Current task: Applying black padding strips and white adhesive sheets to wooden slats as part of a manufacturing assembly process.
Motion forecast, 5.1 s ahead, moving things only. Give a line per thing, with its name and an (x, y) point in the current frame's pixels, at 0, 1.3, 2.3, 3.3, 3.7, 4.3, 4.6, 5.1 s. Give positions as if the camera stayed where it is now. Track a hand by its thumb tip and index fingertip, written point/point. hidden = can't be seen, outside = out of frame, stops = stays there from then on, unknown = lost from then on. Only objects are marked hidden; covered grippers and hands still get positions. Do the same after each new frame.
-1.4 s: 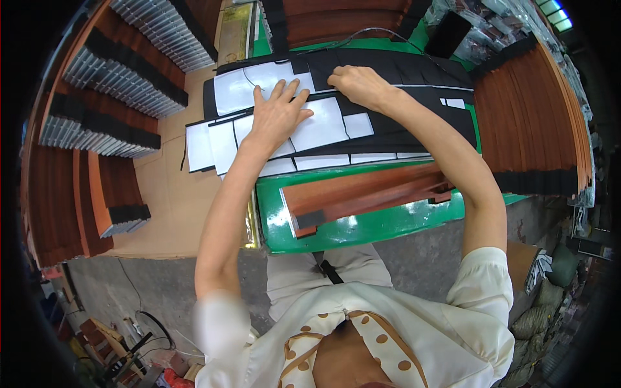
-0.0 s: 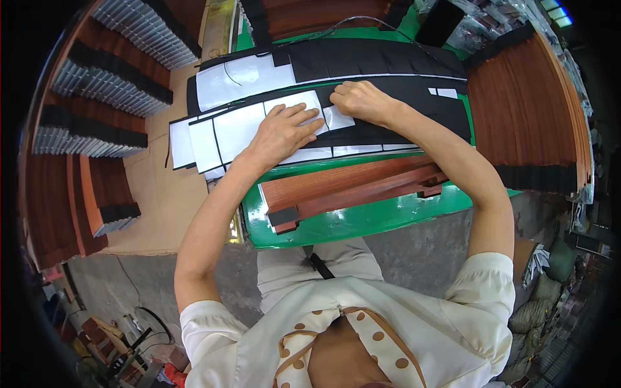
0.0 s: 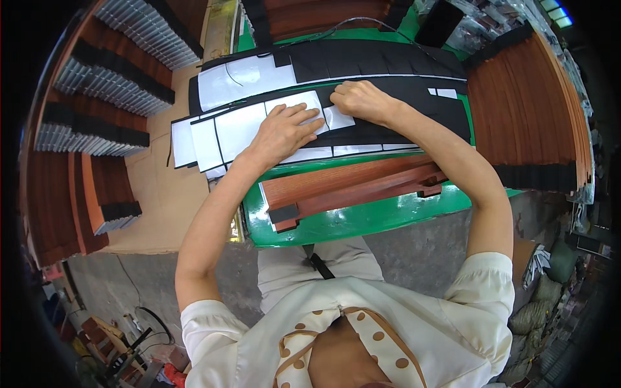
reddish-brown wooden slat: (359, 191) (359, 191) (356, 170) (364, 174) (363, 173) (361, 172) (361, 169) (361, 154)
small black padding strip: (331, 98) (379, 217) (452, 152) (449, 153) (452, 151) (449, 148) (460, 152) (456, 146)
left hand: (313, 136)/(321, 122) (375, 229)/(370, 216) (443, 163)/(441, 150) (449, 162)/(446, 151) (448, 162)/(445, 152) (442, 162)/(453, 152) (452, 164)/(462, 156) (312, 220)/(307, 207)
right hand: (344, 106)/(343, 102) (403, 224)/(407, 218) (460, 161)/(460, 150) (456, 160)/(455, 148) (465, 156)/(462, 146) (460, 152)/(457, 144) (465, 145)/(464, 140) (471, 141)/(462, 136)

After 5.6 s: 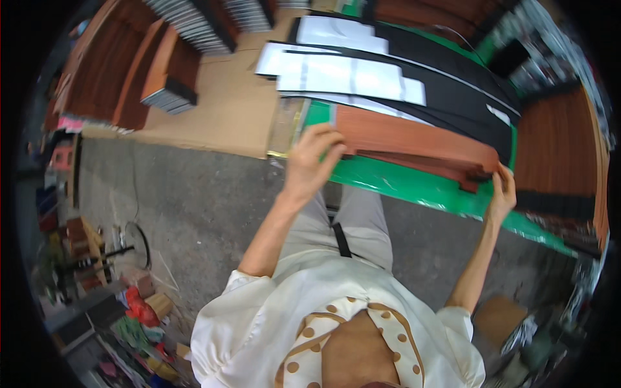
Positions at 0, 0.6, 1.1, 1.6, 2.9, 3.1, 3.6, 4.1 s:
reddish-brown wooden slat: (136, 73) (139, 62) (132, 56) (260, 63) (423, 142) stops
small black padding strip: hidden hidden hidden hidden (389, 35) (386, 34) (388, 32) (390, 57)
left hand: (343, 148)/(341, 135) (136, 100)/(124, 95) (131, 96)/(124, 94) (322, 197)/(323, 170) (368, 74)/(374, 61) (376, 65)/(370, 46) (377, 63)/(372, 47) (380, 63)/(375, 59)
right hand: (498, 174)/(502, 165) (506, 171)/(505, 162) (472, 155)/(466, 151) (309, 156)/(315, 113) (411, 64)/(408, 58) (393, 50)/(392, 46) (397, 35)/(396, 34) (403, 69)/(402, 64)

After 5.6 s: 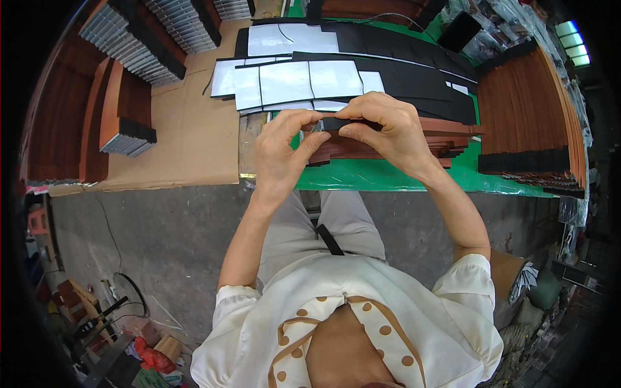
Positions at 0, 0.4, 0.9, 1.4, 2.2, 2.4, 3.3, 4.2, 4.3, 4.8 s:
reddish-brown wooden slat: (419, 126) (420, 126) (417, 125) (394, 138) (394, 138) (394, 138) (385, 129) (393, 129) (395, 129) (403, 131)
small black padding strip: (334, 124) (334, 124) (332, 122) (336, 128) (336, 128) (336, 128) (330, 124) (339, 122) (342, 122) (349, 122)
small black padding strip: hidden hidden hidden (363, 65) (376, 45) (399, 55) (475, 126) (468, 124) stops
left hand: (324, 137)/(318, 117) (325, 135)/(321, 117) (320, 139)/(327, 125) (330, 96)/(346, 84) (350, 63)/(353, 60) (393, 55)/(381, 57) (463, 136)/(461, 120) (461, 132)/(459, 120) (462, 132)/(460, 120) (466, 132)/(464, 121)
right hand: (346, 132)/(343, 115) (344, 133)/(343, 116) (352, 140)/(345, 127) (377, 70)/(373, 65) (389, 49)/(385, 48) (414, 64)/(418, 65) (481, 132)/(481, 123) (473, 133)/(473, 122) stops

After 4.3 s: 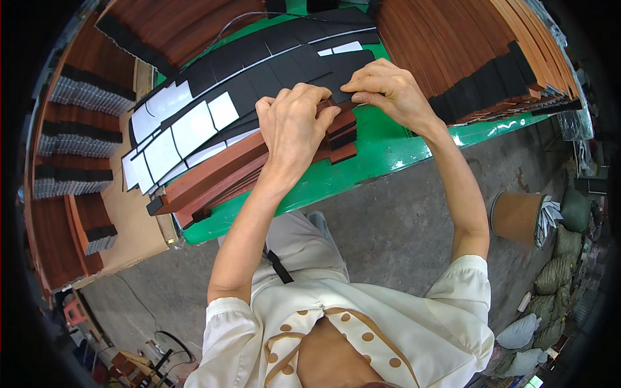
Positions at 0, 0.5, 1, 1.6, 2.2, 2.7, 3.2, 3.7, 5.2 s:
reddish-brown wooden slat: (247, 155) (248, 156) (250, 156) (249, 148) (248, 149) (223, 165) stops
reddish-brown wooden slat: (71, 235) (71, 235) (71, 235) (71, 235) (71, 235) (71, 235) (71, 223) (53, 246) (234, 170)
small black padding strip: (341, 95) (340, 97) (347, 95) (357, 87) hidden hidden hidden hidden hidden
left hand: (335, 110)/(326, 96) (339, 108)/(330, 95) (336, 106)/(332, 93) (333, 110)/(343, 96) (179, 213)/(173, 200) (168, 236)/(150, 230) (89, 244)/(82, 246) (83, 272)/(80, 266) (154, 187)/(147, 169)
right hand: (354, 101)/(347, 89) (353, 101)/(348, 89) (364, 99)/(357, 84) (367, 74)/(369, 69) (384, 98)/(380, 90) (392, 105)/(392, 91) (386, 80)/(379, 70) (289, 115)/(278, 119) (248, 117)/(233, 97)

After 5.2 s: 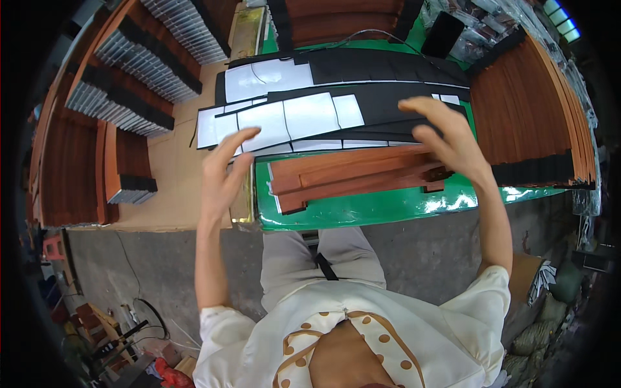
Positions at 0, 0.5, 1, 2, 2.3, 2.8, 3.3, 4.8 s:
small black padding strip: (342, 90) (336, 96) (350, 80) (487, 143) (481, 144) (464, 146) stops
left hand: (264, 157)/(262, 135) (330, 145)/(342, 128) (327, 140)/(342, 124) (467, 138)/(466, 126) (458, 158)/(458, 136) unknown
right hand: (407, 134)/(400, 112) (345, 101)/(344, 97) (352, 75)/(350, 76) (483, 152)/(486, 135) (482, 150)/(482, 139) (467, 152)/(465, 142) (465, 152)/(463, 141) (472, 147)/(470, 139)

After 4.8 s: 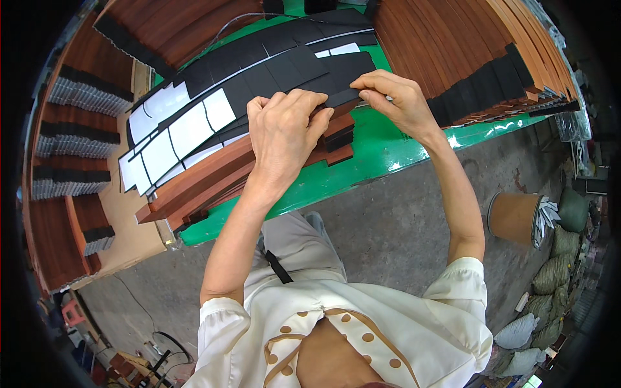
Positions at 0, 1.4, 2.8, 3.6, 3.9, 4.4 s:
reddish-brown wooden slat: (239, 163) (214, 172) (214, 172) (214, 172) (232, 156) (231, 154)
small black padding strip: (341, 98) (307, 112) (307, 112) (307, 112) (312, 112) (315, 110)
small black padding strip: hidden hidden (145, 90) (148, 203) (155, 201) (161, 198)
left hand: (329, 112)/(321, 102) (224, 210)/(216, 205) (138, 109)/(143, 109) (150, 228)/(132, 210) (164, 210)/(153, 197) (166, 208)/(156, 197)
right hand: (361, 94)/(357, 85) (389, 55)/(381, 43) (151, 85)/(152, 81) (158, 209)/(146, 199) (165, 203)/(154, 192) (166, 203)/(156, 193)

